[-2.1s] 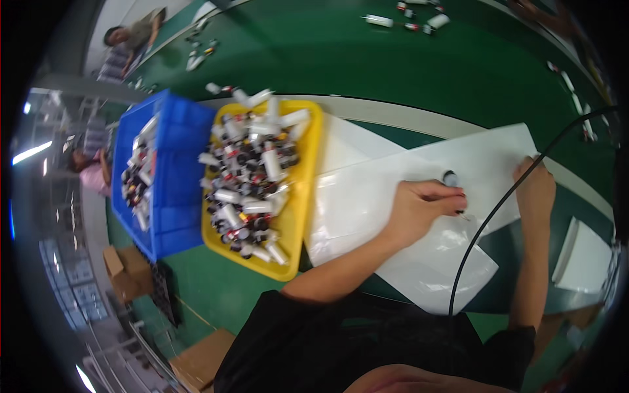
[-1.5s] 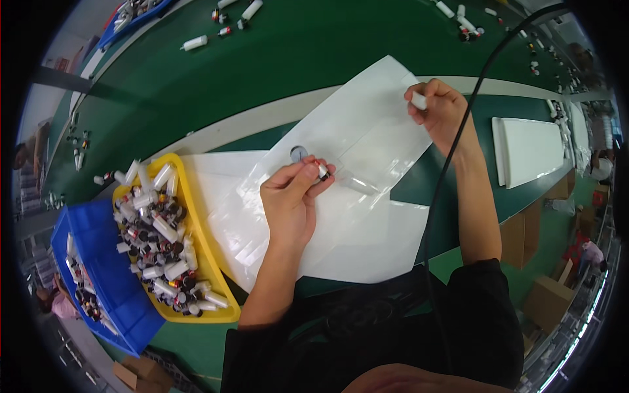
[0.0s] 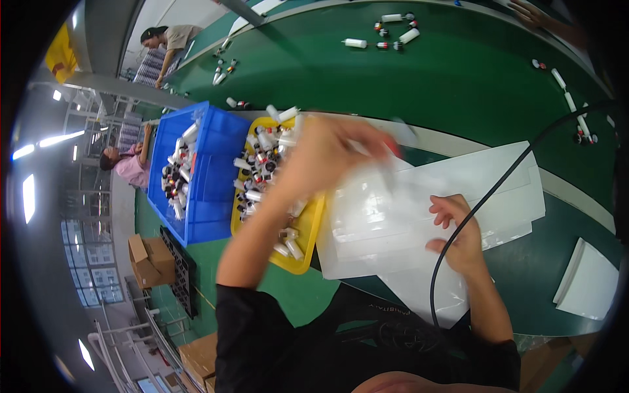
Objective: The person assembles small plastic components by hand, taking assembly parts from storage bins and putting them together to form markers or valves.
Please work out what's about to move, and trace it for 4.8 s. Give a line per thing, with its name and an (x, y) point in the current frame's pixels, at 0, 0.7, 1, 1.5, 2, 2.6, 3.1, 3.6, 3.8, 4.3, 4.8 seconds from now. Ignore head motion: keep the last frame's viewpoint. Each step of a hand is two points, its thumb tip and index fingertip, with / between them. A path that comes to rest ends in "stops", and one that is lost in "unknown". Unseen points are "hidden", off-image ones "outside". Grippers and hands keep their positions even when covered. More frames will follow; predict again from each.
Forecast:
wired battery and white cartridge assembly: (391, 147) (229, 58) stops
wired battery and white cartridge assembly: hidden hidden hidden (298, 73) (422, 191) (434, 201) (418, 199) (436, 197) (438, 197) (419, 186) (425, 191)
small white adhesive pad: hidden hidden hidden hidden hidden hidden hidden hidden (549, 170) (451, 194) (427, 198)
left hand: (374, 156)/(385, 147) (233, 99)/(232, 101) (228, 97)/(228, 101) (292, 63)/(306, 60) (418, 188)/(430, 168) (431, 206)/(435, 190) (414, 189)/(420, 182) (425, 189)/(431, 183) (429, 190)/(434, 186) (408, 180)/(412, 174) (418, 196)/(419, 180)
right hand: (421, 251)/(434, 200) (462, 321)/(525, 274) (474, 372)/(504, 352) (440, 265)/(489, 195) (440, 216)/(451, 204) (442, 219)/(442, 213) (513, 172)/(516, 166) (542, 170)/(543, 174) (556, 166)/(554, 174) (451, 202)/(461, 183) (427, 206)/(434, 175)

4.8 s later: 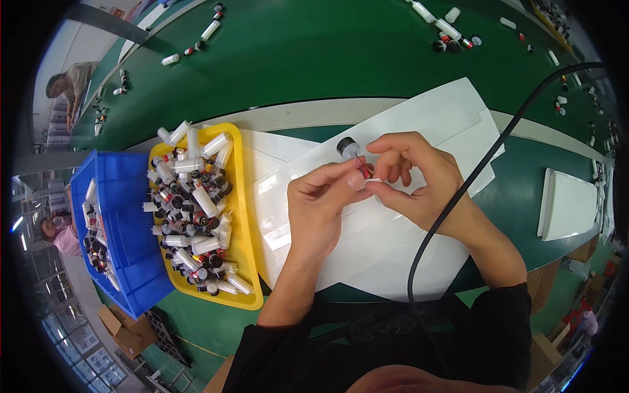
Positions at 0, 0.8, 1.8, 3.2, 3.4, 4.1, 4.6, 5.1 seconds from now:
wired battery and white cartridge assembly: (365, 171) (379, 269) (134, 97) stops
wired battery and white cartridge assembly: (189, 51) (189, 51) (176, 60) (396, 165) (398, 172) (395, 181) stops
small white adhesive pad: (372, 181) (395, 228) hidden hidden hidden hidden hidden hidden
left hand: (360, 180)/(355, 160) (383, 230)/(395, 203) (177, 64)/(181, 59) (396, 171)/(394, 139) (395, 177)/(394, 153) (385, 177)/(389, 164) (403, 180)/(402, 167) (399, 180)/(399, 166)
right hand: (374, 190)/(374, 150) (397, 243)/(403, 202) (373, 214)/(372, 210) (412, 195)/(419, 183) (420, 190)/(428, 186) (483, 130)/(487, 122) (500, 125)/(501, 126) (499, 126)/(499, 124)

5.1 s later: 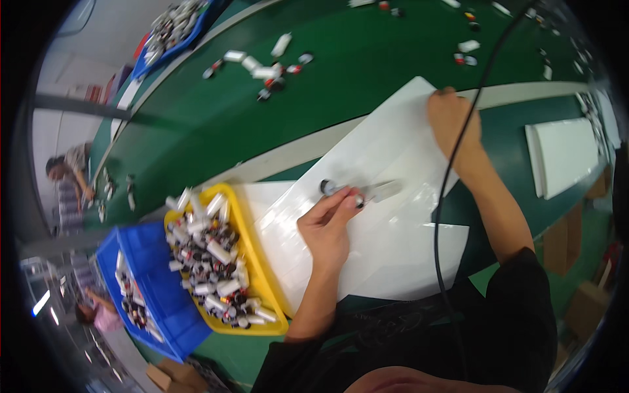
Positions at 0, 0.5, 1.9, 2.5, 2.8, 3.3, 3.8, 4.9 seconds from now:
wired battery and white cartridge assembly: (353, 197) (342, 198) (360, 202) (365, 202) (394, 228) hidden hidden hidden
wired battery and white cartridge assembly: hidden hidden hidden hidden hidden (215, 108) (209, 108) (364, 200)
small white adhesive pad: hidden (454, 100) (363, 216) (372, 209) (402, 238) hidden hidden hidden
left hand: (347, 200)/(345, 188) (335, 198)/(334, 187) (353, 203)/(348, 194) (366, 220)/(355, 195) (387, 246)/(387, 225) (160, 157)/(164, 150) (210, 125)/(198, 118) (353, 198)/(352, 173)
right hand: (442, 109)/(443, 107) (457, 93)/(459, 105) (377, 220)/(366, 182) (380, 213)/(375, 179) (405, 234)/(382, 214) (403, 177)/(386, 170) (398, 187)/(380, 184) (380, 216)/(382, 196)

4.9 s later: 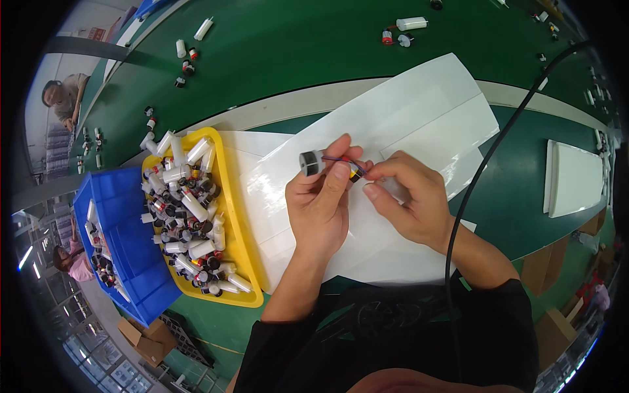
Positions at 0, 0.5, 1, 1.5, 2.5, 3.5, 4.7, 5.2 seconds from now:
wired battery and white cartridge assembly: (352, 172) (358, 174) (355, 173) (377, 182) (414, 204) (397, 219) (292, 189) (287, 235)
small white adhesive pad: hidden hidden hidden hidden hidden hidden (383, 162) (334, 197)
left hand: (339, 168)/(344, 140) (354, 175)/(348, 155) (353, 170)/(348, 157) (369, 181)/(368, 168) (415, 208)/(411, 201) (408, 215)/(403, 205) (314, 157)/(320, 149) (319, 177)/(322, 167)
right hand: (367, 193)/(373, 173) (376, 187)/(378, 177) (375, 192)/(375, 182) (484, 95)/(485, 92) (487, 134)/(489, 128) (405, 166)/(407, 155) (382, 176)/(386, 158) (347, 207)/(349, 191)

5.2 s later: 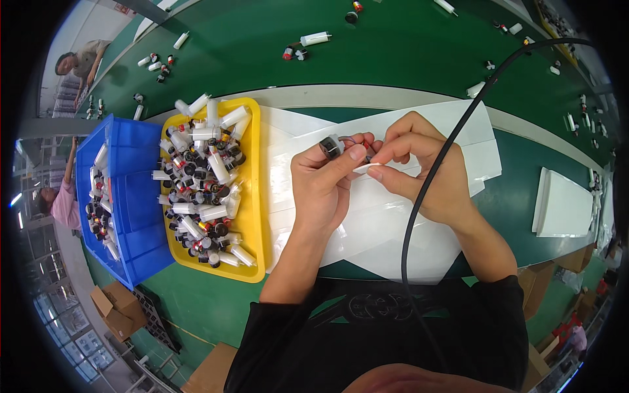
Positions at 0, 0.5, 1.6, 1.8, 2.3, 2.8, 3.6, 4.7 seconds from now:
wired battery and white cartridge assembly: (364, 154) (349, 159) (136, 85) stops
wired battery and white cartridge assembly: (289, 53) (289, 53) (289, 53) (289, 53) (289, 53) (289, 53) (260, 21) (455, 132)
bunch of wired cartridge assemblies: (159, 67) (159, 67) (160, 59) (156, 69) (130, 33) (52, 186) hidden hidden
left hand: (355, 149)/(358, 141) (363, 175)/(359, 140) (172, 63)/(158, 67) (168, 70)/(159, 73) (125, 20)/(136, 21) (54, 177)/(56, 188) (258, 54)/(256, 38) (441, 142)/(440, 120)
right hand: (375, 178)/(379, 163) (375, 172)/(387, 151) (397, 160)/(390, 135) (397, 162)/(388, 138) (403, 160)/(399, 145) (403, 156)/(399, 148) (405, 159)/(401, 153) (446, 164)/(456, 161)

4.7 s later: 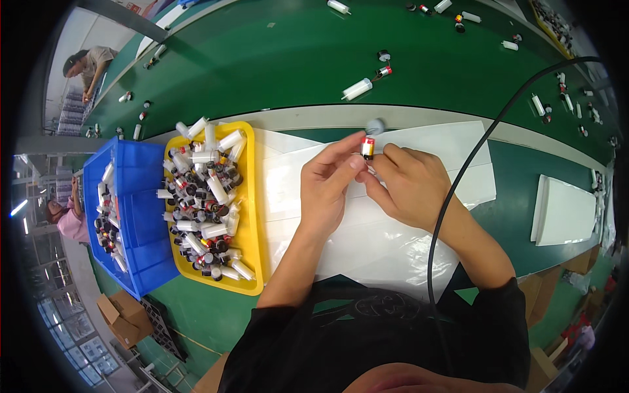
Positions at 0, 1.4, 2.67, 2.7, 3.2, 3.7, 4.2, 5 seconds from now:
wired battery and white cartridge assembly: (368, 148) (329, 170) (344, 242) (347, 241) (349, 189) (353, 192) (375, 239) (213, 68)
wired battery and white cartridge assembly: (383, 72) (383, 72) (383, 72) (383, 72) (383, 72) (383, 72) (383, 72) (261, 78)
small white adhesive pad: hidden hidden (361, 193) (361, 184) (354, 214) (357, 203) (381, 248) hidden
left hand: (360, 158)/(362, 138) (322, 165)/(308, 138) (354, 241)/(349, 224) (354, 240)/(349, 222) (343, 185)/(338, 172) (351, 201)/(344, 179) (370, 253)/(374, 214) (268, 84)/(260, 79)
right hand: (369, 178)/(382, 173) (411, 144)/(404, 137) (363, 194)/(362, 187) (366, 185)/(365, 177) (363, 226)/(368, 215) (363, 206)/(368, 199) (385, 243)/(372, 215) (375, 180)/(373, 178)

